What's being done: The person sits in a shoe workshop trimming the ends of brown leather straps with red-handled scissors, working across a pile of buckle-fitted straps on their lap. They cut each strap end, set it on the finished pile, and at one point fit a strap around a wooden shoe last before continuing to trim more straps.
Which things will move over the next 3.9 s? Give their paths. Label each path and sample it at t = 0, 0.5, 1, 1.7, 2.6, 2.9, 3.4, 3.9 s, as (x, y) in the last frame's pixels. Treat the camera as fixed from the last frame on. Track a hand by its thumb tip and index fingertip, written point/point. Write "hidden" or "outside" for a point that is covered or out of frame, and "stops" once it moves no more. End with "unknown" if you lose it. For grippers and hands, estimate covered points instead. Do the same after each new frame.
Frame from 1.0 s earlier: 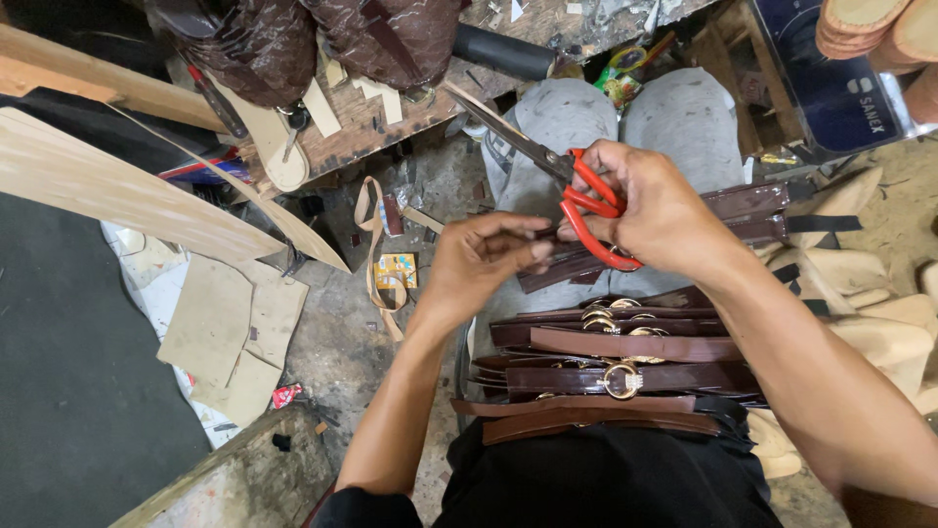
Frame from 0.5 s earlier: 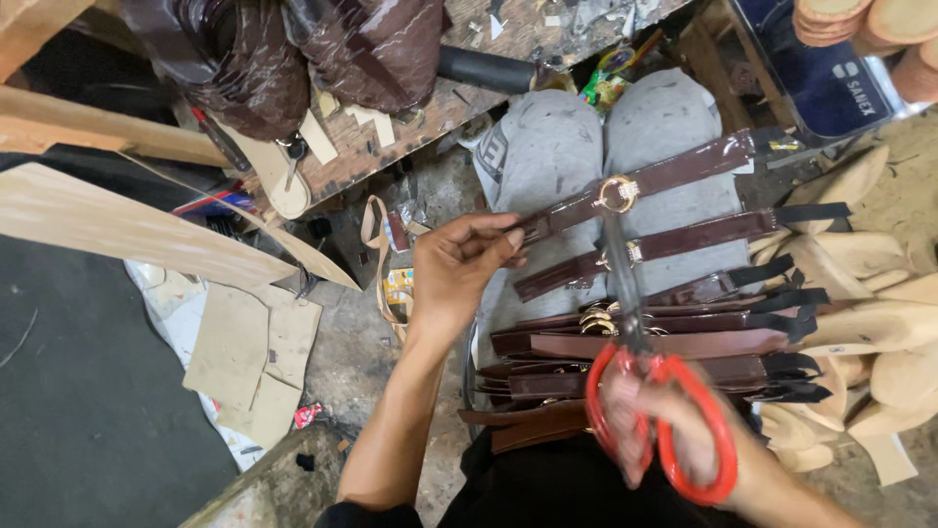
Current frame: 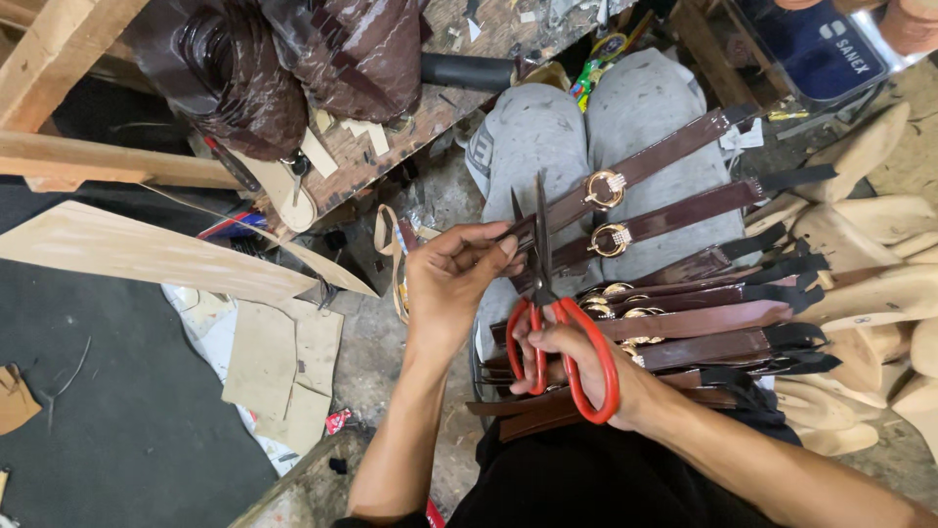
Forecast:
red-handled scissors: (545, 299) (541, 296) (543, 295) (537, 278) (610, 155) (598, 112) outside outside
brown leather strap with gold ring buckle: (627, 175) (625, 173) (624, 169) (616, 159) (591, 179) (582, 132) hidden hidden
small brown leather strap offcut: hidden hidden hidden hidden (461, 236) (454, 249) (470, 230) (472, 215)
left hand: (505, 245)/(506, 225) (503, 246)/(504, 226) (503, 239)/(504, 222) (497, 238)/(497, 222) (444, 243)/(445, 231) (437, 245)/(438, 235) (459, 234)/(460, 223) (459, 223)/(458, 210)
right hand: (537, 334)/(522, 342) (534, 328)/(518, 333) (528, 316)/(540, 351) (519, 305)/(540, 331) (660, 162)/(620, 120) (627, 137)/(622, 83) unknown

